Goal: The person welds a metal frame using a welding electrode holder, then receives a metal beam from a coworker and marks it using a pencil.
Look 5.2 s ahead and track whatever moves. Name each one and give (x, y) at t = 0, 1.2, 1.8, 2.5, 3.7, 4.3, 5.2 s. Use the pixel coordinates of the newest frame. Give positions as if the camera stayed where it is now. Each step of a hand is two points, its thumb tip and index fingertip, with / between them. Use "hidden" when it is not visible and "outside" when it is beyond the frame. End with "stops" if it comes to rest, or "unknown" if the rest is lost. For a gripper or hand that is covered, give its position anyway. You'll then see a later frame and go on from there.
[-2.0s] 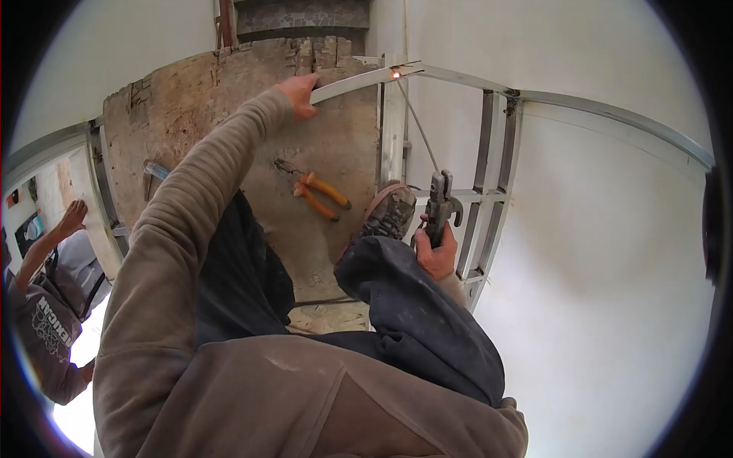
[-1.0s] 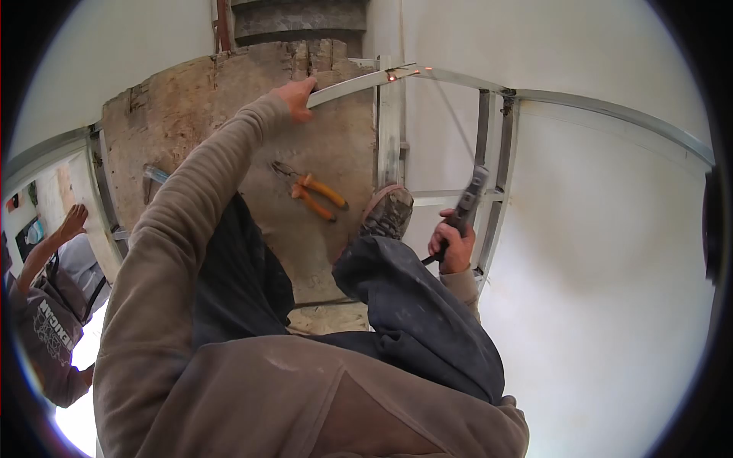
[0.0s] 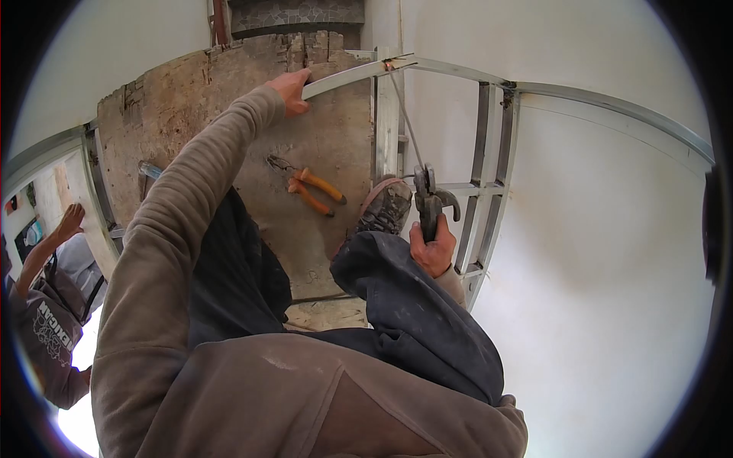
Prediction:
black welding electrode holder with rod: (428, 204) (429, 205) (430, 204) (446, 201) (446, 201) (430, 205) (439, 206)
right hand: (418, 223)/(426, 218) (417, 225)/(426, 224) (417, 225)/(426, 220) (426, 225)/(424, 211) (431, 224)/(441, 217) (421, 227)/(430, 216) (422, 224)/(432, 217)

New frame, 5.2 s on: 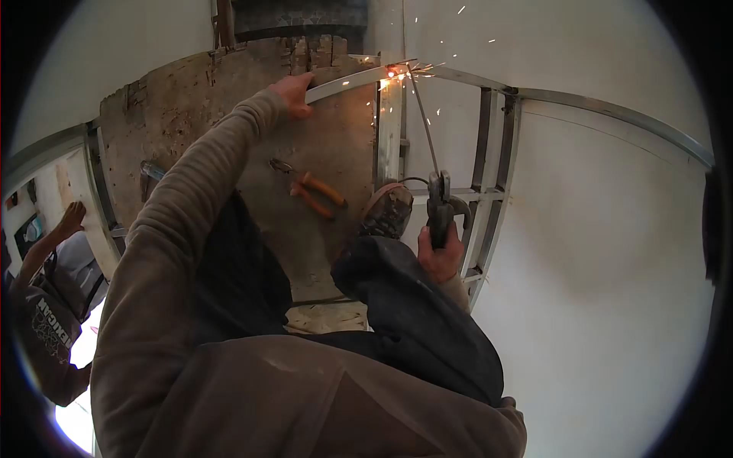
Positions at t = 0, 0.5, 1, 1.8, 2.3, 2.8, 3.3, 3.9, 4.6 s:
black welding electrode holder with rod: (441, 210) (435, 208) (431, 205) (432, 203) (434, 202) (431, 201) (448, 196) (434, 204) (430, 205)
right hand: (424, 227)/(433, 221) (424, 227)/(431, 221) (421, 227)/(428, 219) (422, 225)/(430, 217) (422, 222)/(429, 217) (420, 221)/(428, 214) (430, 219)/(426, 205) (425, 225)/(433, 214) (422, 225)/(429, 213)

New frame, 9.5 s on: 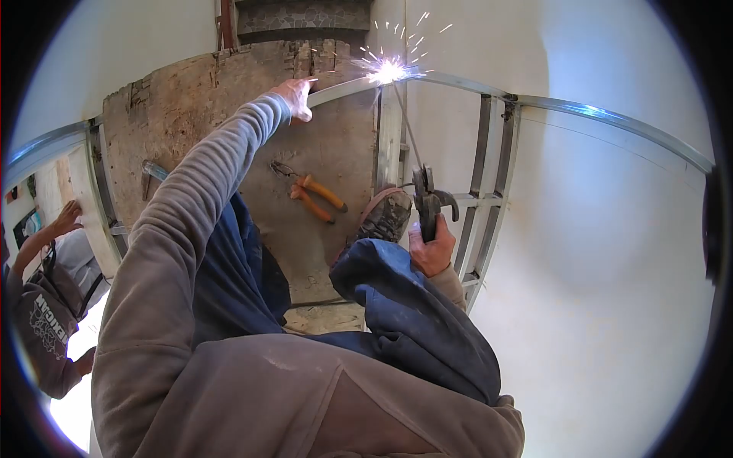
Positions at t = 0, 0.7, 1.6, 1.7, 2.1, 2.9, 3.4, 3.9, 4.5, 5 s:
black welding electrode holder with rod: (427, 204) (427, 201) (429, 202) (430, 208) (426, 203) (422, 202) (424, 201) (428, 203) (474, 195) (447, 203)
right hand: (416, 223)/(424, 220) (417, 220)/(424, 217) (416, 223)/(422, 214) (415, 226)/(424, 218) (419, 222)/(427, 210) (414, 226)/(422, 215) (415, 222)/(423, 210) (417, 222)/(426, 213) (448, 219)/(449, 209) (432, 224)/(437, 215)

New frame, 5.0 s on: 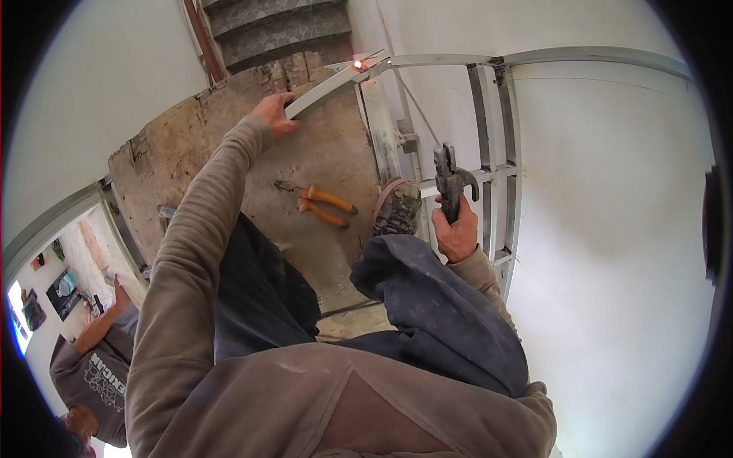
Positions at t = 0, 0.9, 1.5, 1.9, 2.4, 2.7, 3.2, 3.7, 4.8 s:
black welding electrode holder with rod: (449, 183) (441, 179) (435, 171) stops
right hand: (438, 208)/(442, 198) (433, 200)/(440, 192) (429, 195)/(436, 185) (430, 193)/(439, 185) (432, 194)/(441, 180) (430, 191)/(435, 177) (429, 191)/(439, 182) (428, 191)/(437, 183) (430, 191)/(434, 179)

